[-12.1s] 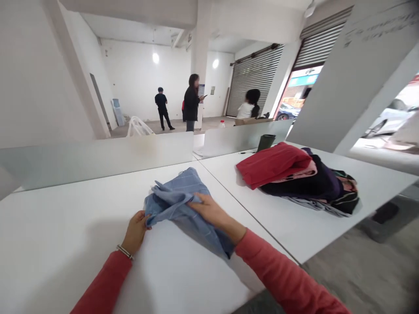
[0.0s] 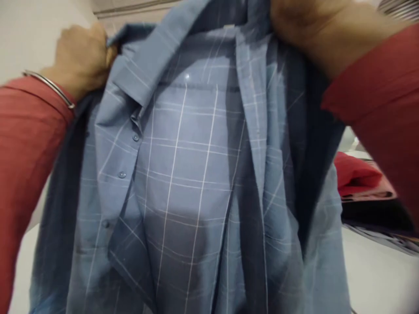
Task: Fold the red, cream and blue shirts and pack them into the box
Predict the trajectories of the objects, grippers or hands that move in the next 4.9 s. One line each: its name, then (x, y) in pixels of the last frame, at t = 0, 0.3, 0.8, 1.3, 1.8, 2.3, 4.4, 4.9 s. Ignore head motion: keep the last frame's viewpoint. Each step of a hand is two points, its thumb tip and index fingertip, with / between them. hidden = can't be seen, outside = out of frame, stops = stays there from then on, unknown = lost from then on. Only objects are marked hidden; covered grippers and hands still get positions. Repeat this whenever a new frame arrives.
blue checked shirt: (190, 209) (192, 227) (185, 225) (204, 284) outside (239, 273) (227, 269) (218, 266)
left hand: (102, 32)/(95, 44) outside/(72, 7) (130, 101)/(117, 94) (121, 106)/(119, 100) (302, 187)/(276, 157) (303, 164)/(270, 152) outside unknown
right hand: outside/(264, 19) outside (218, 94)/(221, 88) (316, 147)/(315, 136) (323, 216)/(322, 185) (304, 171)/(294, 168) unknown

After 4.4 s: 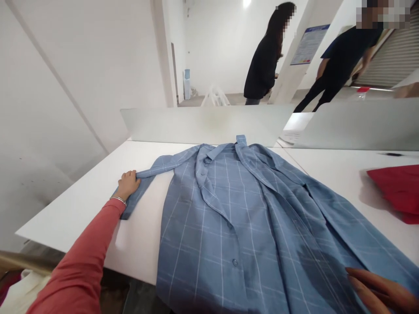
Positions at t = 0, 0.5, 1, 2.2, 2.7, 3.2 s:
blue checked shirt: (245, 222) (239, 218) (233, 213) (238, 203) stops

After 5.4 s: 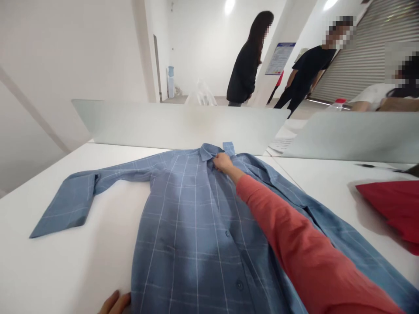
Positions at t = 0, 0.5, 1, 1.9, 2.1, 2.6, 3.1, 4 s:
blue checked shirt: (219, 227) (219, 223) (221, 235) outside outside outside outside outside
right hand: (210, 159)/(213, 162) (215, 151)/(219, 149) (227, 160)/(224, 156) unknown

